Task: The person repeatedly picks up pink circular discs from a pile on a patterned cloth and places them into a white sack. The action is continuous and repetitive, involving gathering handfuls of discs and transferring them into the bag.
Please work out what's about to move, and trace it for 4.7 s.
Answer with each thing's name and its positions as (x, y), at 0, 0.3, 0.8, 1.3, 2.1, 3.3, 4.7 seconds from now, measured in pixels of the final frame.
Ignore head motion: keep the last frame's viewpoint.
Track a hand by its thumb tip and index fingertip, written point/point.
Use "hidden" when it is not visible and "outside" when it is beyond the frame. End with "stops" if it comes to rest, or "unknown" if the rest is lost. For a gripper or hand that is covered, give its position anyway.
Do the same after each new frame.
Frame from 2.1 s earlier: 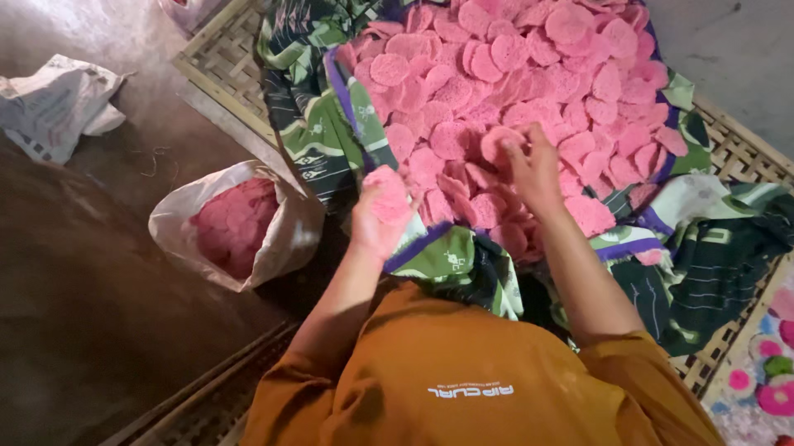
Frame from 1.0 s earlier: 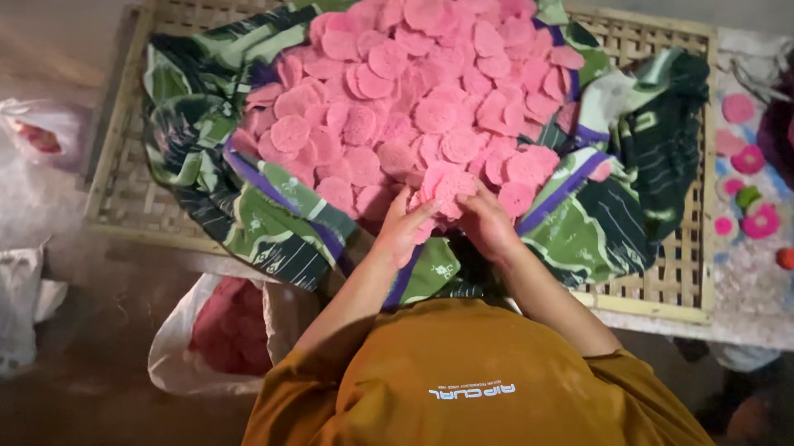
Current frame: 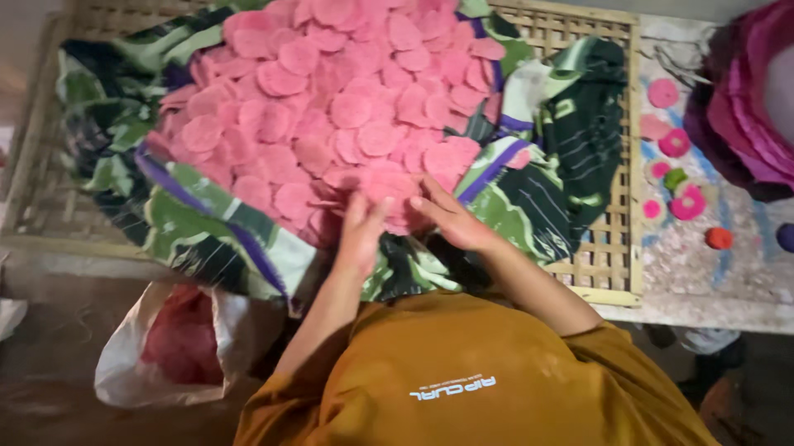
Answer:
white sack: (180, 343) (180, 343) (180, 343) (180, 343) (180, 343) (180, 343) (214, 366)
handful of pink discs: (387, 196) (369, 201) (362, 189) (379, 152) (419, 164) hidden hidden
pink disc: (519, 159) (548, 151) (664, 167) (411, 165) hidden hidden hidden
left hand: (386, 204)/(383, 189) (353, 207)/(359, 190) (340, 191)/(356, 186) (361, 167)/(378, 152) (408, 168)/(403, 148) outside (86, 431)/(95, 430)
right hand: (418, 201)/(410, 179) (543, 167)/(540, 142) (677, 169)/(688, 152) (413, 183)/(412, 148) (445, 169)/(444, 140) (320, 395)/(313, 395) (204, 308)/(203, 307)

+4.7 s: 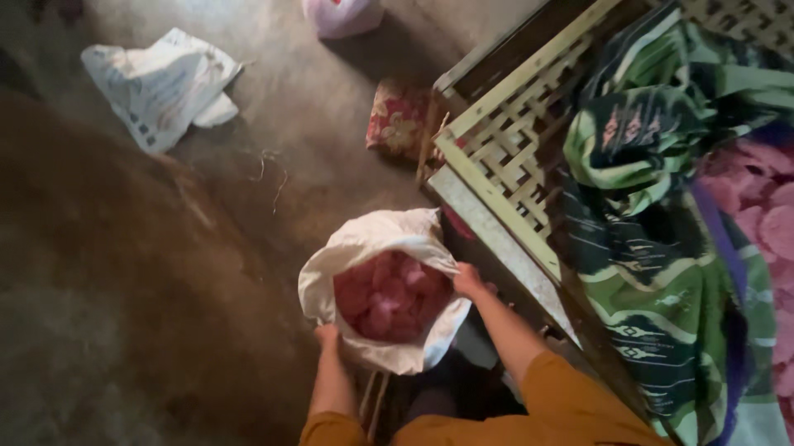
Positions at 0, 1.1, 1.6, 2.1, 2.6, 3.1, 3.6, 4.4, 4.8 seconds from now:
white sack: (387, 292) (474, 398) (499, 429) outside outside outside outside stops
left hand: (326, 306)/(325, 304) (481, 379)/(480, 357) (494, 421)/(486, 407) (533, 433)/(521, 423) outside outside outside outside outside
right hand: (451, 267)/(446, 260) outside outside outside outside outside outside outside outside

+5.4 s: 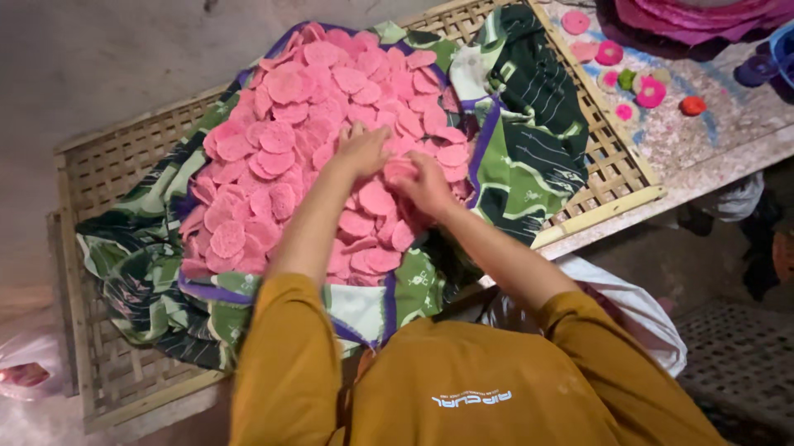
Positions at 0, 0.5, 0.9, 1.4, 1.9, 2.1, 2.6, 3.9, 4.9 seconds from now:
handful of pink discs: hidden (320, 113) (439, 157) (603, 327) hidden hidden hidden hidden hidden
handful of pink discs: (399, 171) (376, 169) (499, 176) (624, 360) hidden hidden hidden hidden hidden
handful of pink discs: hidden hidden hidden hidden hidden hidden (357, 188) (612, 283) hidden
handful of pink discs: hidden hidden hidden hidden hidden hidden (412, 172) (666, 311) hidden
left hand: (390, 153)/(387, 134) (316, 102)/(308, 90) (424, 157)/(429, 141) (608, 313)/(605, 316) (637, 205)/(646, 192) (475, 171)/(469, 145) (372, 207)/(359, 183) (603, 282)/(604, 262) (408, 228)/(377, 181)
right hand: (396, 176)/(408, 151) (375, 181)/(381, 160) (517, 186)/(504, 171) (644, 366)/(640, 364) (668, 227)/(664, 213) (497, 178)/(496, 157) (414, 178)/(407, 165) (663, 313)/(661, 302) (455, 209)/(441, 169)

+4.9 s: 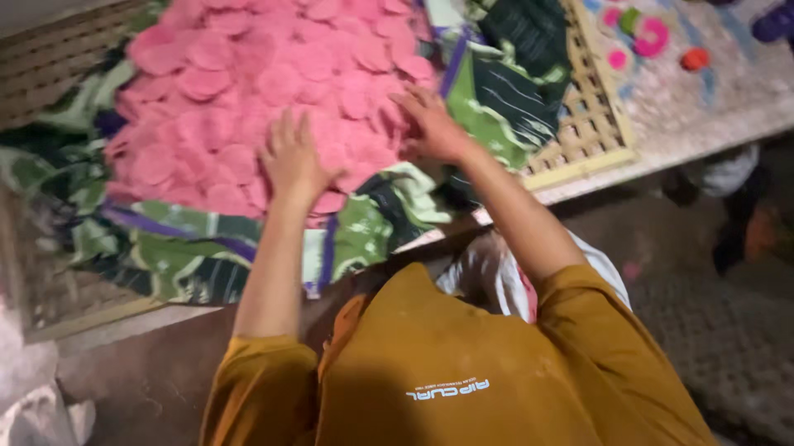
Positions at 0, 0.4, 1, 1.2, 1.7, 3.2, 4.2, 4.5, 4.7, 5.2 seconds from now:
handful of pink discs: hidden (312, 128) (417, 123) (535, 210) (564, 310) hidden hidden hidden hidden hidden
handful of pink discs: hidden (383, 98) (457, 121) (578, 215) (591, 332) hidden hidden hidden hidden hidden
handful of pink discs: hidden hidden hidden hidden hidden hidden (329, 151) (320, 143) (315, 140) (468, 145)
handful of pink discs: hidden hidden hidden hidden hidden hidden (414, 121) (399, 125) (388, 146) (492, 158)
left hand: (347, 163)/(311, 101) (328, 137)/(311, 114) (414, 134)/(410, 111) (522, 209)/(532, 190) (569, 319)/(569, 312) (334, 177)/(315, 134) (338, 173)/(333, 141) (325, 157)/(321, 135) (310, 122)/(307, 104) (461, 148)/(465, 123)
right hand: (407, 146)/(393, 96) (391, 132)/(367, 107) (474, 126)/(462, 122) (583, 220)/(567, 218) (610, 334)/(592, 315) (405, 137)/(397, 128) (415, 132)/(404, 116) (403, 134)/(396, 126) (392, 156)/(376, 135) (512, 166)/(497, 169)

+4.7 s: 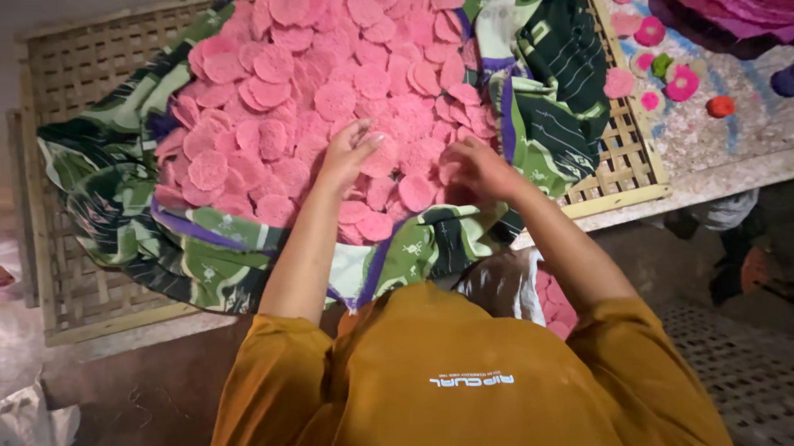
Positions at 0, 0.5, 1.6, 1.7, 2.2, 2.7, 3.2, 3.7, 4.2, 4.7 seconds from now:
handful of pink discs: (378, 154) (540, 175) hidden hidden hidden hidden hidden hidden hidden hidden
handful of pink discs: (454, 167) (565, 192) hidden hidden hidden hidden hidden hidden hidden hidden
handful of pink discs: hidden hidden (408, 160) (400, 155) (559, 178) (596, 305) (589, 235) hidden hidden hidden
handful of pink discs: hidden hidden (453, 175) (452, 163) (609, 218) (608, 344) hidden hidden hidden hidden
handful of pink discs: hidden hidden hidden hidden hidden hidden hidden (420, 133) (440, 114) (580, 205)
handful of pink discs: hidden hidden hidden hidden hidden hidden hidden (491, 121) (509, 129) (626, 233)
left hand: (379, 137)/(373, 117) (535, 179)/(537, 153) (408, 170)/(415, 153) (406, 157)/(409, 144) (557, 182)/(568, 156) (601, 298)/(602, 291) (581, 238)/(579, 224) (433, 149)/(425, 122) (437, 119)/(436, 96) (563, 196)/(576, 188)
right hand: (456, 177)/(444, 155) (585, 201)/(568, 202) (460, 181)/(455, 166) (464, 178)/(460, 162) (624, 231)/(607, 207) (621, 352)/(623, 342) (646, 239)/(644, 225) (487, 149)/(481, 125) (536, 134)/(531, 124) (640, 257)/(630, 234)

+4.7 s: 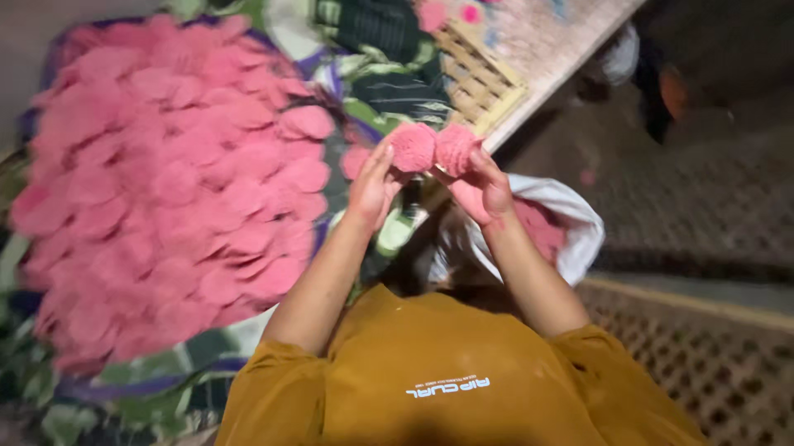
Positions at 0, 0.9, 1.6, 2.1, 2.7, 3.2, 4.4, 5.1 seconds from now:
handful of pink discs: (411, 147) (427, 207) hidden hidden hidden hidden hidden hidden
handful of pink discs: hidden hidden (249, 213) (256, 217) (514, 238) hidden hidden hidden
handful of pink discs: hidden hidden (307, 194) (316, 182) (553, 233) hidden hidden hidden
handful of pink discs: hidden hidden hidden hidden hidden hidden (260, 206) (527, 224)
handful of pink discs: hidden hidden hidden hidden hidden hidden (323, 191) (554, 233)
left hand: (389, 149)/(401, 134) (410, 202)/(413, 194) (268, 235)/(245, 202) (249, 215)/(236, 195) (513, 231)/(517, 224) (468, 208)/(474, 195) (266, 205)/(251, 192) (531, 223)/(543, 195)
right hand: (477, 161)/(461, 147) (475, 167)/(473, 154) (313, 207)/(303, 178) (323, 175)/(315, 167) (567, 220)/(554, 210) (519, 160)/(513, 151) (329, 186)/(323, 181) (562, 222)/(551, 220)

